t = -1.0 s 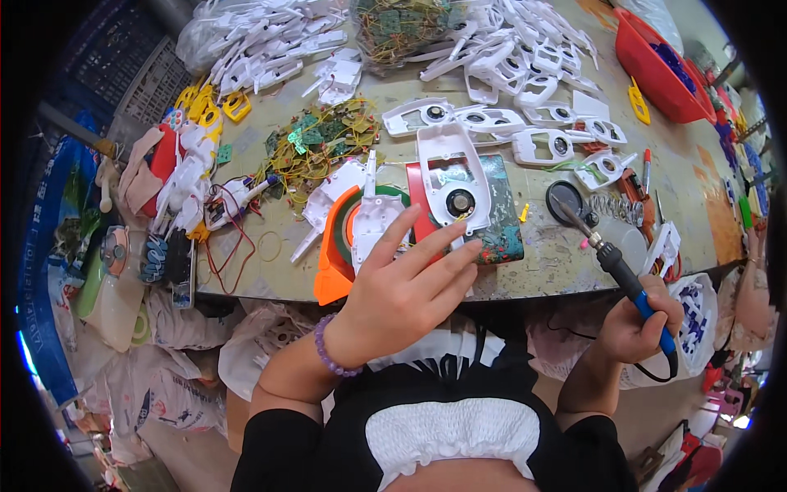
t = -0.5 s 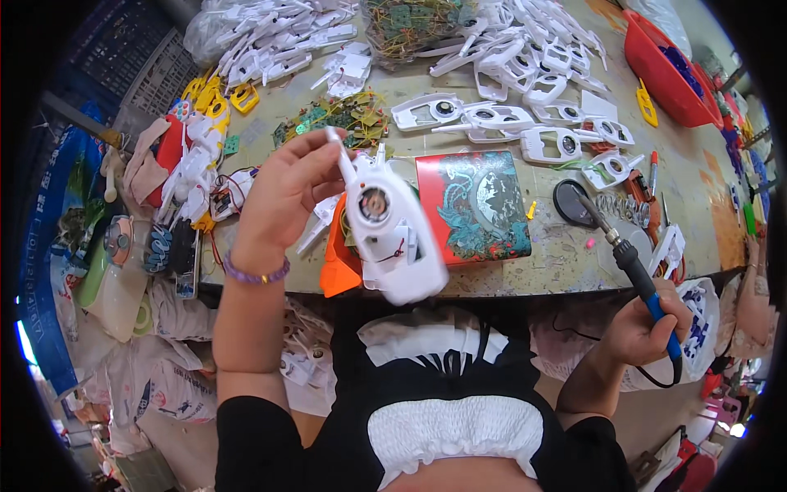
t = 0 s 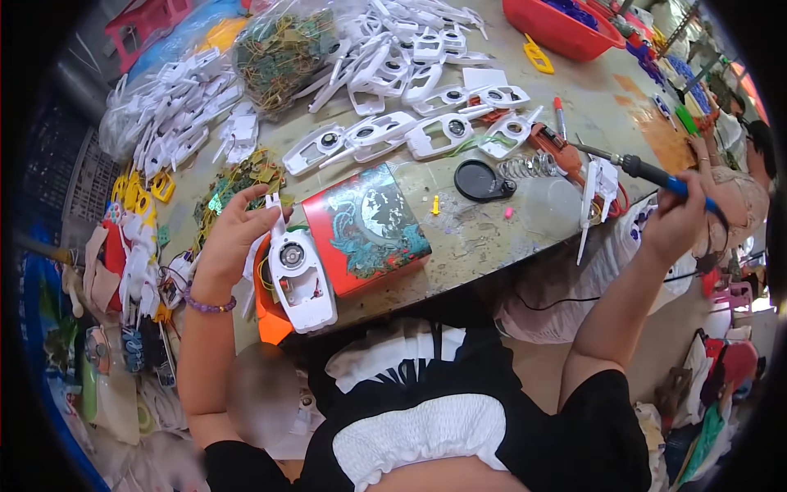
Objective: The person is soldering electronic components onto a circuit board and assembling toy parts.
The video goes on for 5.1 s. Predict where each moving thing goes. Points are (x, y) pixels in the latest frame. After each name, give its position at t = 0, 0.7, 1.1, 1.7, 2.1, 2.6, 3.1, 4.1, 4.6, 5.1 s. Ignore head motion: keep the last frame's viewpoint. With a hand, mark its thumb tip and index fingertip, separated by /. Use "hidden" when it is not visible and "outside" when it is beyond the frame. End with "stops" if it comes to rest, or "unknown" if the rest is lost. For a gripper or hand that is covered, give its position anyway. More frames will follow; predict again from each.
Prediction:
white toy casing with speaker: (299, 273) (222, 419) (286, 420) hidden hidden hidden hidden hidden hidden hidden
blue and black soldering iron: (648, 173) (554, 166) stops
white toy back shell with antenna: hidden hidden hidden hidden hidden hidden (200, 219) (278, 277) (285, 262) (276, 272)
left hand: (273, 209)/(273, 195) (174, 391)/(175, 379) (225, 411)/(225, 416) (184, 348)/(160, 346) (157, 177)/(159, 173) (146, 163)/(143, 167) (183, 261)/(181, 240) (321, 391)/(302, 326) (228, 169)/(227, 164) (202, 165)/(199, 153)
right hand: (687, 177)/(675, 176) (537, 242)/(545, 223) (461, 297)/(456, 285) (460, 268)/(455, 265) (469, 256)/(468, 252) (463, 265)/(458, 261) (376, 286)/(359, 274) (328, 315)/(307, 278) (316, 326)/(295, 298) (359, 249)/(343, 233)

